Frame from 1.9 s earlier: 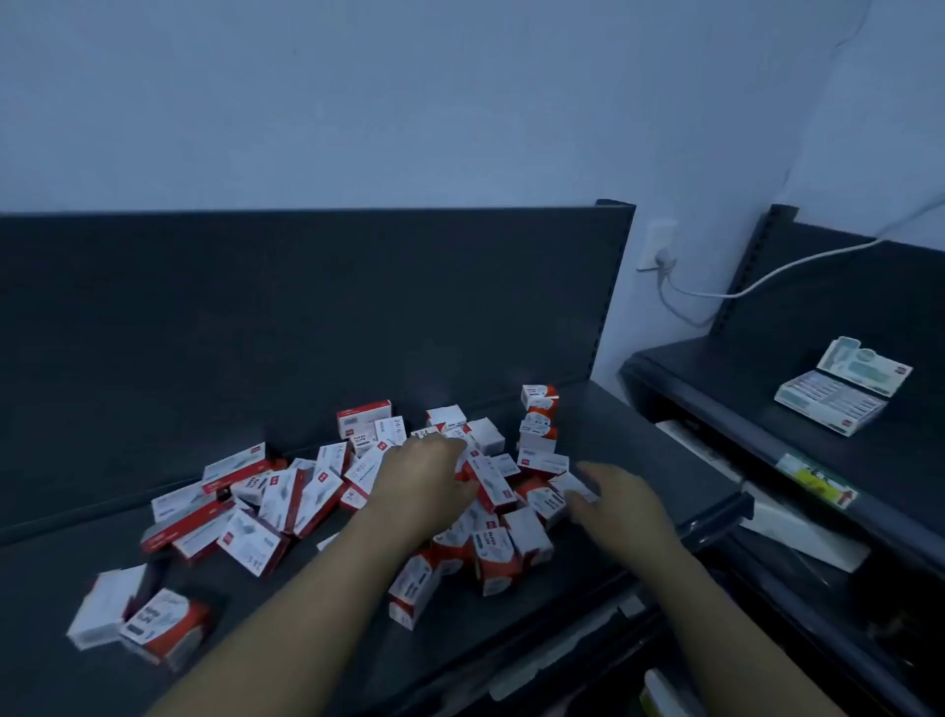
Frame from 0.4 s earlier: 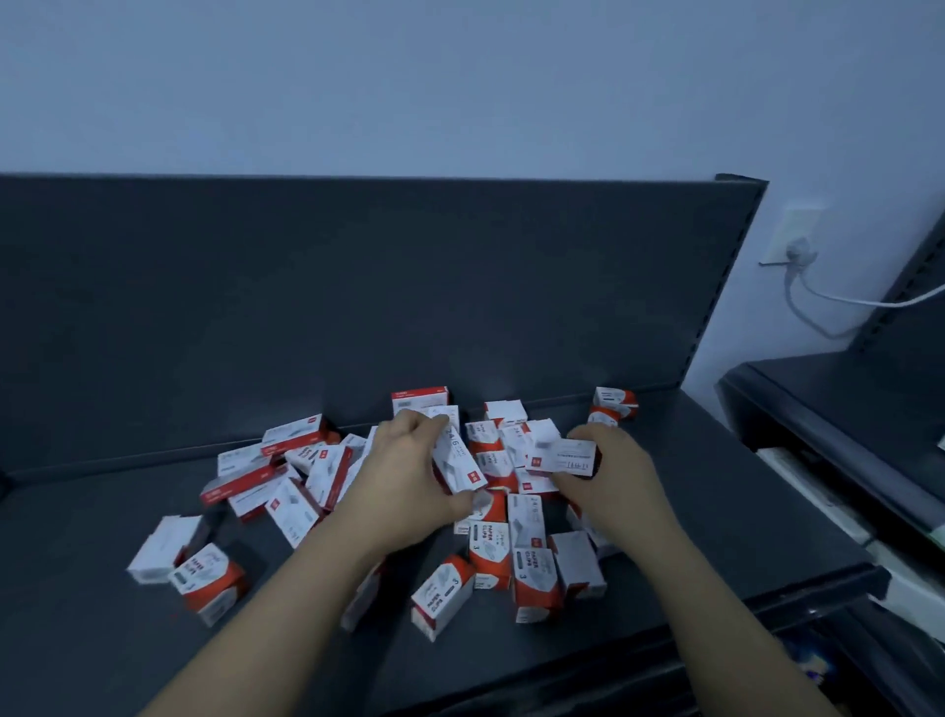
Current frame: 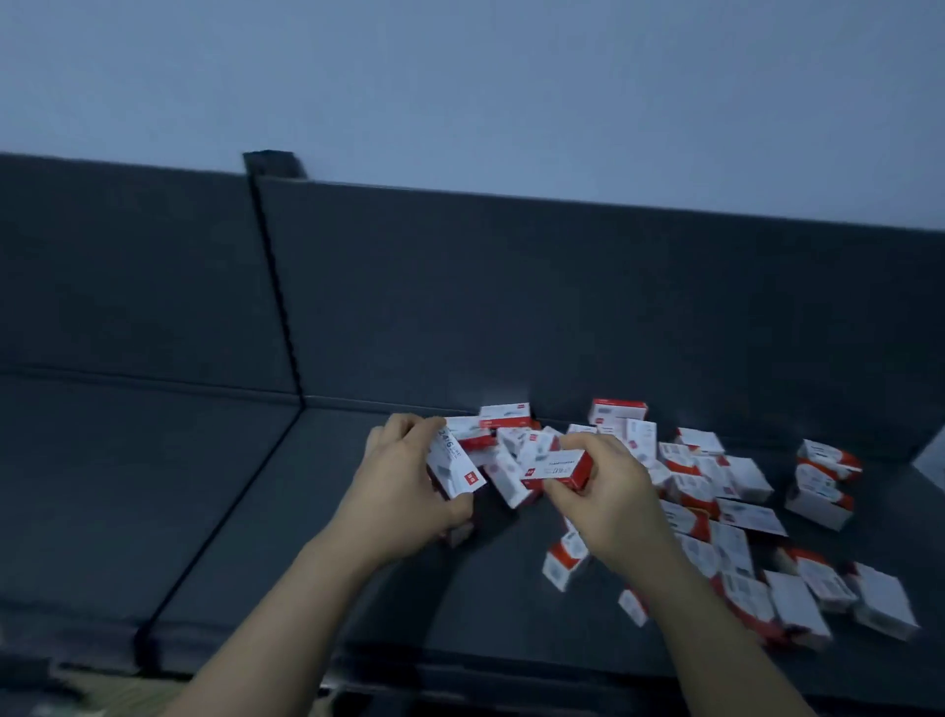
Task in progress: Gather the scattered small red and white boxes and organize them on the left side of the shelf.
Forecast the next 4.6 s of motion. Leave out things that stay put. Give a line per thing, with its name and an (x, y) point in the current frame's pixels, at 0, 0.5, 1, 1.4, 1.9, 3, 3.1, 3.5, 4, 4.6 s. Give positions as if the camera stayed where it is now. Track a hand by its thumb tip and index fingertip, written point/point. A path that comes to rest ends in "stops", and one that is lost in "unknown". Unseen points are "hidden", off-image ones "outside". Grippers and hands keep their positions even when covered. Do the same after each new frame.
flat red and white staple box: (453, 464) outside outside outside outside stops
flat red and white staple box: (557, 469) (150, 476) outside outside outside outside stops
left hand: (474, 491)/(452, 411) outside outside outside outside outside outside/(17, 437) (173, 559)/(220, 524) (427, 505)/(436, 491) (564, 478)/(563, 456)
right hand: (548, 479)/(556, 444) (134, 496)/(142, 451) outside outside outside outside/(44, 449) (8, 507)/(84, 470) (222, 637)/(264, 610) (490, 606)/(529, 586) (622, 508)/(639, 500)

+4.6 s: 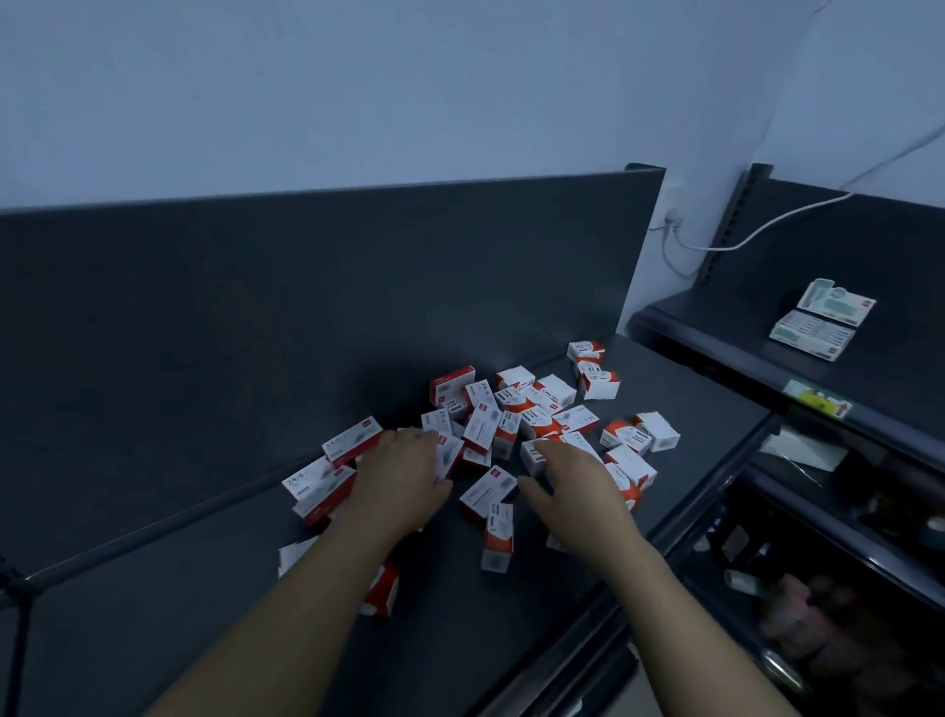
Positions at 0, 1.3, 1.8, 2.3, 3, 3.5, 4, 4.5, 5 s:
flat red and white staple box: hidden (287, 500) outside hidden hidden hidden hidden hidden hidden
flat red and white staple box: hidden (382, 458) outside hidden hidden hidden hidden hidden hidden
left hand: (453, 475)/(439, 454) (308, 507)/(276, 462) outside unknown
right hand: (519, 473)/(524, 458) (381, 498)/(377, 423) outside unknown

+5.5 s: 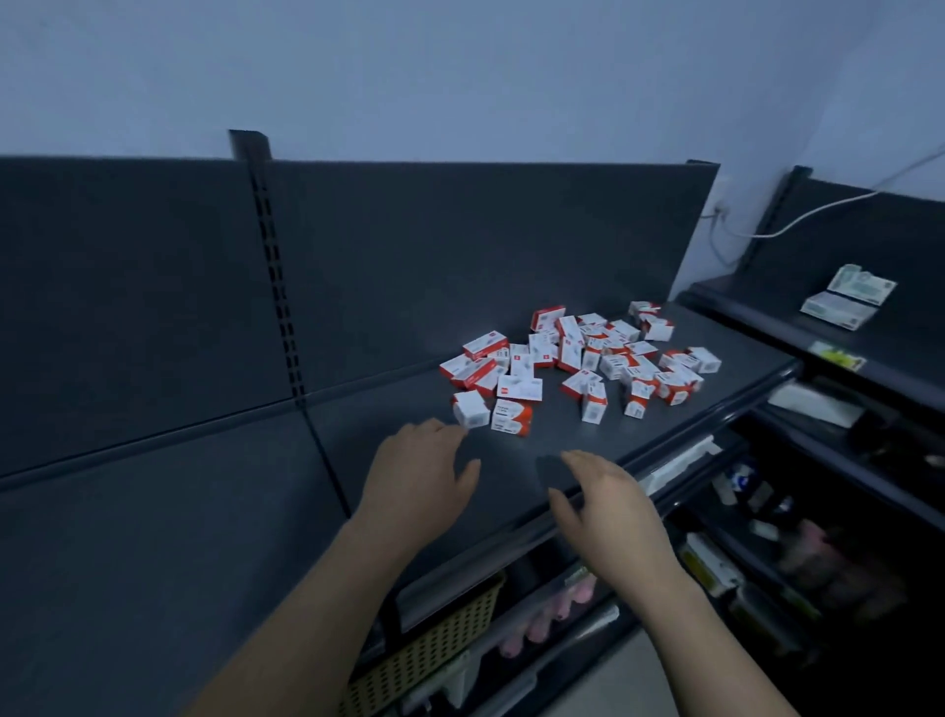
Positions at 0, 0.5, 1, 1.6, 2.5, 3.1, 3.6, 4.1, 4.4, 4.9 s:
orange and white paper clip box: (594, 404) (594, 404) (594, 404) (571, 411) (235, 538) (19, 594) (5, 556) outside outside outside
orange and white paper clip box: (638, 399) (638, 399) (638, 399) (622, 399) (340, 476) (155, 533) (115, 516) (101, 533) stops
left hand: (482, 448)/(472, 422) (568, 390)/(558, 380) (612, 416)/(603, 362) (596, 418)/(575, 374) (265, 551)/(205, 484) (43, 600)/outside (36, 556)/outside outside (3, 556)/outside (237, 494)/(243, 450)
right hand: (553, 492)/(553, 469) (624, 425)/(629, 399) (645, 407)/(651, 377) (614, 409)/(616, 375) (340, 510)/(321, 449) (133, 567)/(133, 496) (85, 547)/(86, 491) (61, 566)/(81, 526) (89, 546)/(112, 485) (316, 514)/(336, 460)

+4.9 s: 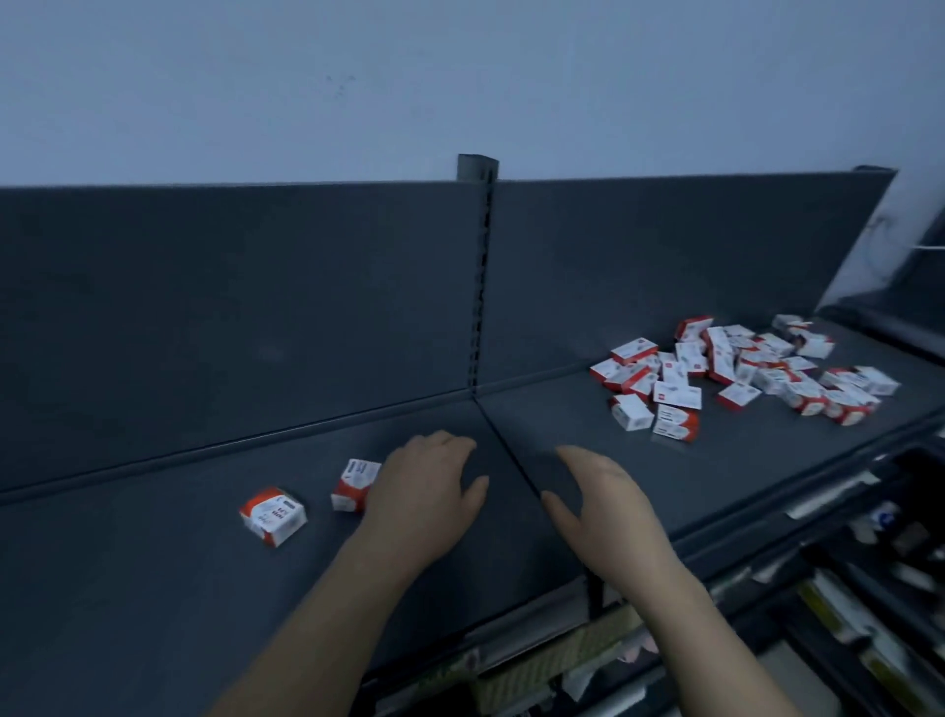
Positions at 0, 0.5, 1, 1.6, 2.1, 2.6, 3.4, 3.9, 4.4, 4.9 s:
orange and white paper clip box: (805, 398) (805, 398) (805, 398) (805, 398) (810, 403) (783, 397) (576, 468) (397, 561) (319, 527) (313, 511)
orange and white paper clip box: (843, 408) (843, 408) (843, 408) (843, 408) (840, 401) (826, 392) (627, 453) (477, 511) (388, 496) (377, 492)
left hand: (492, 462)/(482, 427) (738, 455)/(716, 432) (829, 426)/(802, 413) (829, 406)/(807, 378) (832, 414)/(807, 375) (798, 404)/(771, 368) (587, 477)/(553, 432) (415, 566)/(368, 521) (334, 534)/(291, 493) (325, 503)/(306, 473)
right hand: (543, 488)/(551, 444) (786, 494)/(779, 453) (884, 464)/(879, 434) (871, 423)/(871, 395) (839, 412)/(831, 373) (815, 408)/(812, 377) (610, 479)/(610, 440) (470, 543)/(462, 498) (380, 524)/(369, 485) (374, 489)/(368, 461)

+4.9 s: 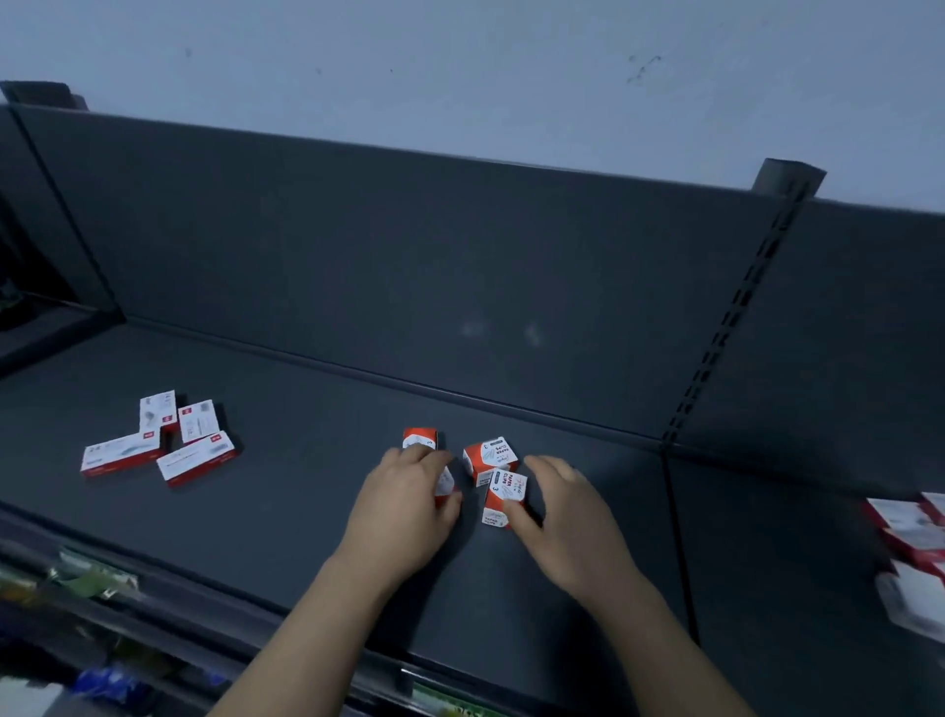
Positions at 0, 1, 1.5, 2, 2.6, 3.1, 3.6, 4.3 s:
flat red and white staple box: outside outside outside outside outside outside outside (526, 555)
flat red and white staple box: outside outside outside outside outside outside outside (637, 549)
left hand: (459, 480)/(458, 443) outside outside outside outside outside outside (509, 584)/(500, 514)
right hand: (506, 493)/(515, 462) outside outside outside outside outside outside (632, 565)/(625, 503)

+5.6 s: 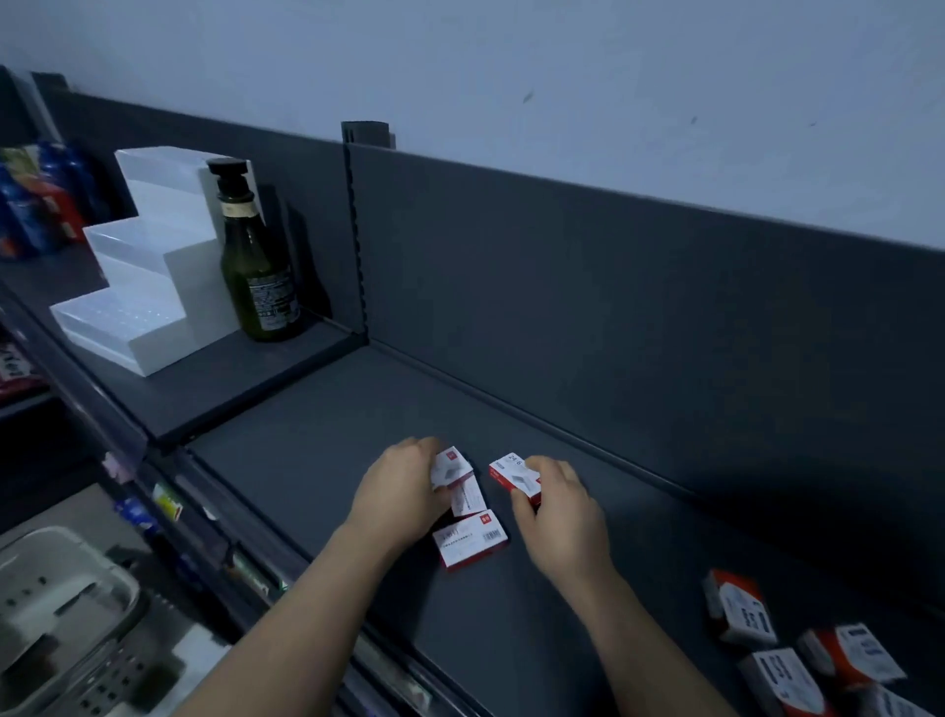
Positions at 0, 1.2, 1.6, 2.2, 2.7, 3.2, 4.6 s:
flat red and white staple box: (517, 476) (504, 492) stops
left hand: (447, 481)/(438, 465) (720, 629)/(726, 575) outside unknown
right hand: (519, 485)/(525, 459) outside/(853, 693) outside unknown

